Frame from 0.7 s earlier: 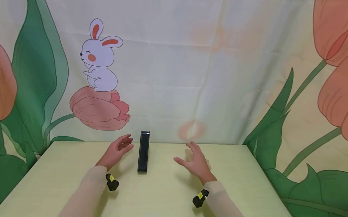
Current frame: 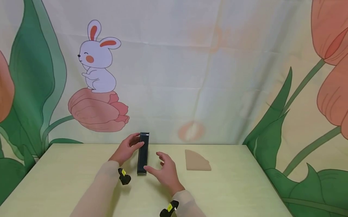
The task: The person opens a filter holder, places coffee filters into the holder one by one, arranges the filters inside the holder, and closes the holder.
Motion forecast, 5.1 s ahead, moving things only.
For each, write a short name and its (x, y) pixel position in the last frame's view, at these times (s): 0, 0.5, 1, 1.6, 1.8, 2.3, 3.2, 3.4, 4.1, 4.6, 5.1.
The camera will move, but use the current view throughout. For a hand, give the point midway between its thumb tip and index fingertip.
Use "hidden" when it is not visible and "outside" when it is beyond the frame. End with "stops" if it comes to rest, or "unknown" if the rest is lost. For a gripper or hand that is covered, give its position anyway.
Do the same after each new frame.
black filter holder with translucent hinged lid: (143, 154) (143, 153) (144, 153) (144, 153) (144, 155) (148, 159) (157, 178) (159, 183) (156, 191) stops
left hand: (142, 134) (146, 135) (148, 135) (148, 137) (148, 138) (149, 142) (151, 161) (153, 172) (152, 183) stops
right hand: (150, 153) (143, 152) (141, 153) (141, 155) (141, 156) (146, 162) (156, 176) (160, 181) (159, 187) (157, 186) (155, 187)

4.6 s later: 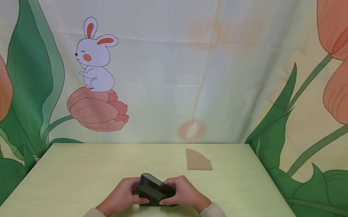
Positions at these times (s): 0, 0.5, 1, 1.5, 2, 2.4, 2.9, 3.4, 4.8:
right hand: (157, 187) (156, 187) (138, 173) (146, 171) (169, 164) (182, 163) (188, 166) (190, 165) (193, 153)

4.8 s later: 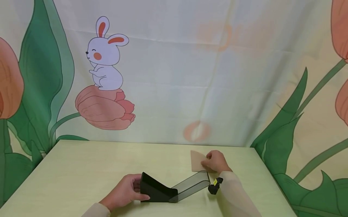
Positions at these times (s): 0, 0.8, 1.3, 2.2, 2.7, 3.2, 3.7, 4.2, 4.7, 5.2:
brown paper coffee filter: (200, 162) (200, 162) (200, 162) (201, 161) (203, 159) (204, 157) (204, 155) (200, 152) (195, 152) (188, 154)
right hand: (197, 154) (197, 154) (197, 154) (197, 155) (199, 150) (200, 147) (198, 146) (196, 145) (192, 147) (186, 148)

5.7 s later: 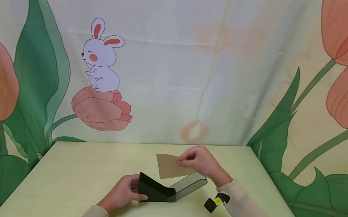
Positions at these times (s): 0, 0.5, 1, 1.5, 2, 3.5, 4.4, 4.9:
brown paper coffee filter: (172, 166) (164, 174) (158, 178) (156, 182) (155, 184) (156, 185) (158, 187) (158, 187)
right hand: (172, 157) (166, 164) (161, 168) (159, 175) (158, 180) (154, 177) (162, 168) (184, 146)

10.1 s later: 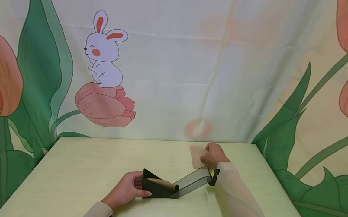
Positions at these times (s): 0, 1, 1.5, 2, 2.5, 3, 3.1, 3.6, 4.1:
brown paper coffee filter: (200, 158) (200, 158) (203, 156) (203, 156) (203, 153) (198, 152) (196, 152) (185, 155) (174, 163)
right hand: (196, 151) (196, 153) (198, 150) (198, 149) (199, 149) (195, 148) (194, 149) (184, 151) (175, 159)

